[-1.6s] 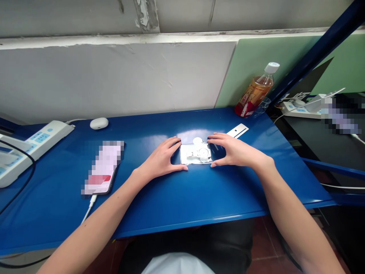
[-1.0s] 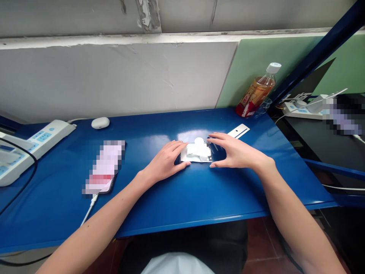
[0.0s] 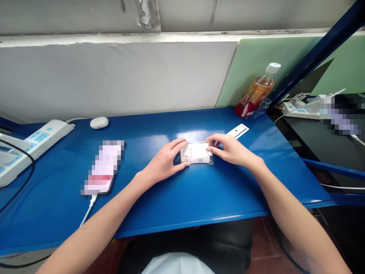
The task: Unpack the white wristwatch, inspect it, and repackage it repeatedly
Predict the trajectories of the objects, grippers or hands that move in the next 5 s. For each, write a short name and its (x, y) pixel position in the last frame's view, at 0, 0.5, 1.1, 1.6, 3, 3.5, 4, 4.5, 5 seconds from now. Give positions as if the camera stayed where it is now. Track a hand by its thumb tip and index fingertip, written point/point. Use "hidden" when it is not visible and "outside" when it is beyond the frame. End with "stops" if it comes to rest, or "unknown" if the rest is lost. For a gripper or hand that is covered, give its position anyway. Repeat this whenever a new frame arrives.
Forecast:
left hand: (188, 164)/(190, 143) (189, 166)/(191, 145) (188, 171)/(186, 143) (187, 172)/(186, 143) (191, 164)/(195, 146) stops
right hand: (207, 149)/(206, 146) (209, 165)/(201, 148) (207, 165)/(200, 149) (211, 169)/(205, 143) (205, 159)/(204, 149) (206, 155)/(199, 151) (207, 155)/(198, 149) (213, 149)/(202, 146) (211, 158)/(204, 142)

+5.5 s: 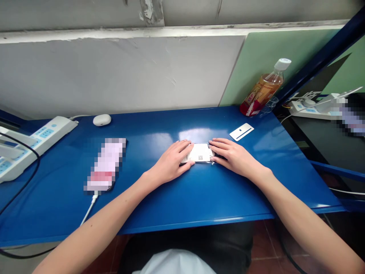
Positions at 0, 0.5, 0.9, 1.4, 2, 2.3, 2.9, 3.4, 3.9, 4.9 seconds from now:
white wristwatch: hidden hidden (214, 153) (217, 153) (220, 152) (224, 153) (235, 147) (239, 136) (213, 147) (200, 141)
clear plastic bag with white label: (199, 153) (199, 153) (199, 153) (199, 153) (200, 153) (201, 152) (201, 152) (204, 154) (187, 149) (187, 149)
left hand: (194, 162)/(197, 146) (194, 162)/(196, 146) (194, 162)/(195, 145) (194, 162)/(196, 146) (194, 162)/(197, 145) (193, 161)/(196, 145) (192, 161)/(196, 146) (195, 165)/(198, 146) (201, 158)/(203, 141) (206, 148)/(214, 158)
right hand: (212, 158)/(207, 149) (212, 157)/(208, 153) (220, 156)/(216, 152) (218, 159)/(213, 148) (216, 159)/(211, 152) (224, 157)/(219, 152) (240, 151)/(236, 146) (244, 142)/(241, 135) (212, 154)/(209, 146) (198, 126)/(184, 129)

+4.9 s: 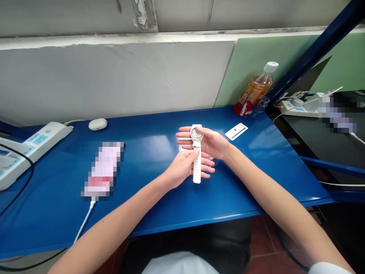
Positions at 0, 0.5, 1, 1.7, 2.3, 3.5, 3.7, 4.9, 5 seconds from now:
right hand: (195, 127)/(181, 130) (198, 124)/(182, 133) (198, 125)/(181, 134) (198, 124)/(182, 132) (207, 115)/(183, 131) (205, 117)/(184, 134) (205, 123)/(184, 132) (198, 133)/(182, 130) (197, 131)/(183, 128)

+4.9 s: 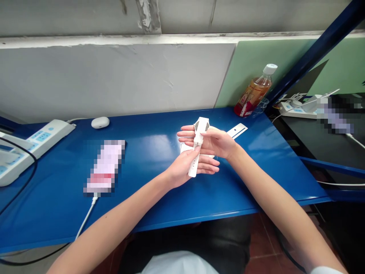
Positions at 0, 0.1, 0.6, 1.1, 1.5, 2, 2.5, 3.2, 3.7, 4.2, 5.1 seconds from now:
white wristwatch: (198, 139) (199, 138) (203, 141) (203, 140) (201, 138) (201, 138) (201, 141) (203, 142) (203, 142) (208, 130) (201, 140)
left hand: (202, 144)/(215, 155) (203, 143)/(215, 154) (209, 156)/(215, 155) (211, 155)/(218, 157) (206, 154)/(214, 154) (207, 152)/(215, 156) (209, 154)/(215, 155) (208, 155)/(216, 155) (205, 151)/(216, 154) (183, 133)/(201, 137) (210, 149)/(210, 155)
right hand: (199, 132)/(184, 129) (198, 129)/(185, 127) (203, 131)/(189, 128) (202, 125)/(189, 125) (203, 120)/(187, 125) (211, 115)/(188, 122) (210, 115)/(188, 129) (218, 110)/(188, 127) (207, 124)/(192, 124) (219, 112)/(218, 115) (225, 110)/(197, 115)

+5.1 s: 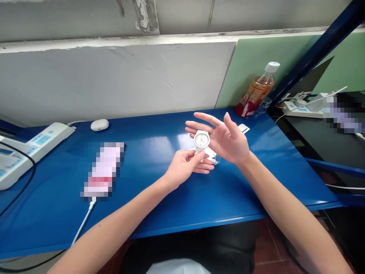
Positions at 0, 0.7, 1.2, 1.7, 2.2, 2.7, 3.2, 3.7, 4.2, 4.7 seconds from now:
white wristwatch: (201, 142) (204, 145) (197, 136) (202, 147) (206, 141) (211, 145) (202, 148) (203, 149) (202, 146) hidden
clear plastic bag with white label: (210, 155) (210, 155) (210, 155) (210, 155) (197, 154) (192, 149) (191, 151) (192, 151) (192, 148) (191, 147)
left hand: (210, 151)/(211, 158) (213, 155)/(213, 164) (204, 148)/(205, 149) (201, 157)/(202, 143) (194, 163)/(196, 146) (187, 156)/(189, 141) (188, 158)/(191, 143) (188, 158)/(190, 143) (187, 158)/(185, 138) (188, 155)/(188, 139)
right hand: (225, 110)/(196, 116) (226, 108)/(195, 117) (217, 115)/(201, 118) (208, 143)/(205, 142) (215, 138)/(212, 136) (220, 140)/(216, 141) (204, 146)/(203, 145) (207, 152)/(203, 148) (204, 147)/(203, 144) (207, 150)/(198, 136)

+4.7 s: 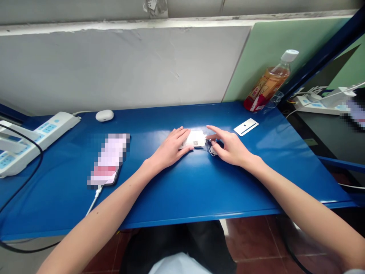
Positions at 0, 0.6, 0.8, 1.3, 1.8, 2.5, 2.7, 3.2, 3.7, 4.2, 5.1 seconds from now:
right hand: (213, 143)/(204, 129) (216, 137)/(209, 129) (218, 134)/(213, 128) (210, 143)/(203, 137) (209, 145)/(202, 138) (205, 149)/(202, 137) (204, 148)/(201, 138) (204, 147)/(200, 142) (209, 144)/(201, 144) (205, 150)/(200, 139) (217, 132)/(207, 122)

